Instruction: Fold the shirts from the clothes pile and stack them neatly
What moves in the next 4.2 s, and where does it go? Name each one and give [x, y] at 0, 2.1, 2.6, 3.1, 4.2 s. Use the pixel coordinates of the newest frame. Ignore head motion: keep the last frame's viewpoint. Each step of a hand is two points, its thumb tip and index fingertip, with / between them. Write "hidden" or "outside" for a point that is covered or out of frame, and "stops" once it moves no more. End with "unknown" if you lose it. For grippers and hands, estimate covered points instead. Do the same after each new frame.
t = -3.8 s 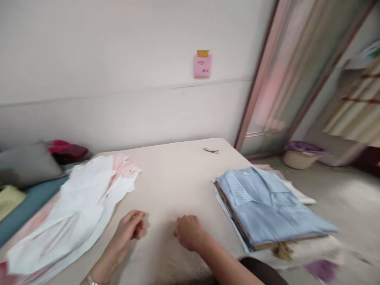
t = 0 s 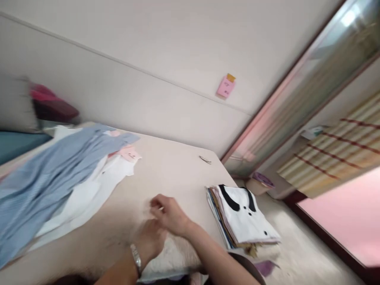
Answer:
white shirt with black collar: [243, 214] [182, 186] [123, 117] [97, 205] [97, 205]
pale pink shirt: hidden [222, 221] [222, 221] [222, 221] [246, 218]
right hand: [153, 211]/[151, 207] [186, 148]/[188, 150] [76, 118]/[76, 116] [130, 230]/[126, 219] [244, 203]/[241, 199]

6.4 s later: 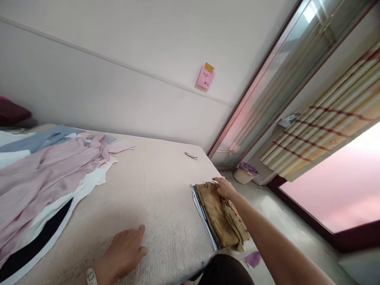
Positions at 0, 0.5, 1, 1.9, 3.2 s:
tan buttoned blouse: [221, 214] [223, 215] [173, 207] [175, 210] [165, 212]
left hand: [142, 247]/[143, 228] [144, 243]/[143, 235] [147, 216]/[142, 221] [149, 222]/[148, 219] [130, 206]/[132, 219]
right hand: [220, 189]/[213, 181] [215, 185]/[214, 186] [128, 282]/outside outside [179, 201]/[176, 204]

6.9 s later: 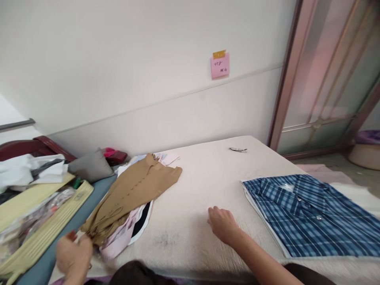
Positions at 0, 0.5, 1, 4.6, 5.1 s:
tan buttoned blouse: [131, 194] [130, 191] hidden [142, 185] [142, 185]
blue plaid shirt: [309, 215] [309, 215] [309, 215] [95, 151] [113, 202]
left hand: [89, 230]/[85, 230] [171, 179]/[168, 174] unknown
right hand: [212, 219]/[211, 216] [211, 220]/[210, 215] [212, 229]/[211, 221] [62, 146]/[58, 143] [86, 272]/[85, 259]

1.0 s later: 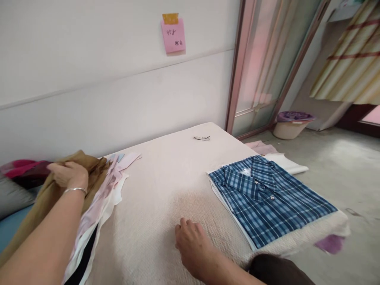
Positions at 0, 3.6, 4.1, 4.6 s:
blue plaid shirt: [267, 198] outside [10, 267] outside

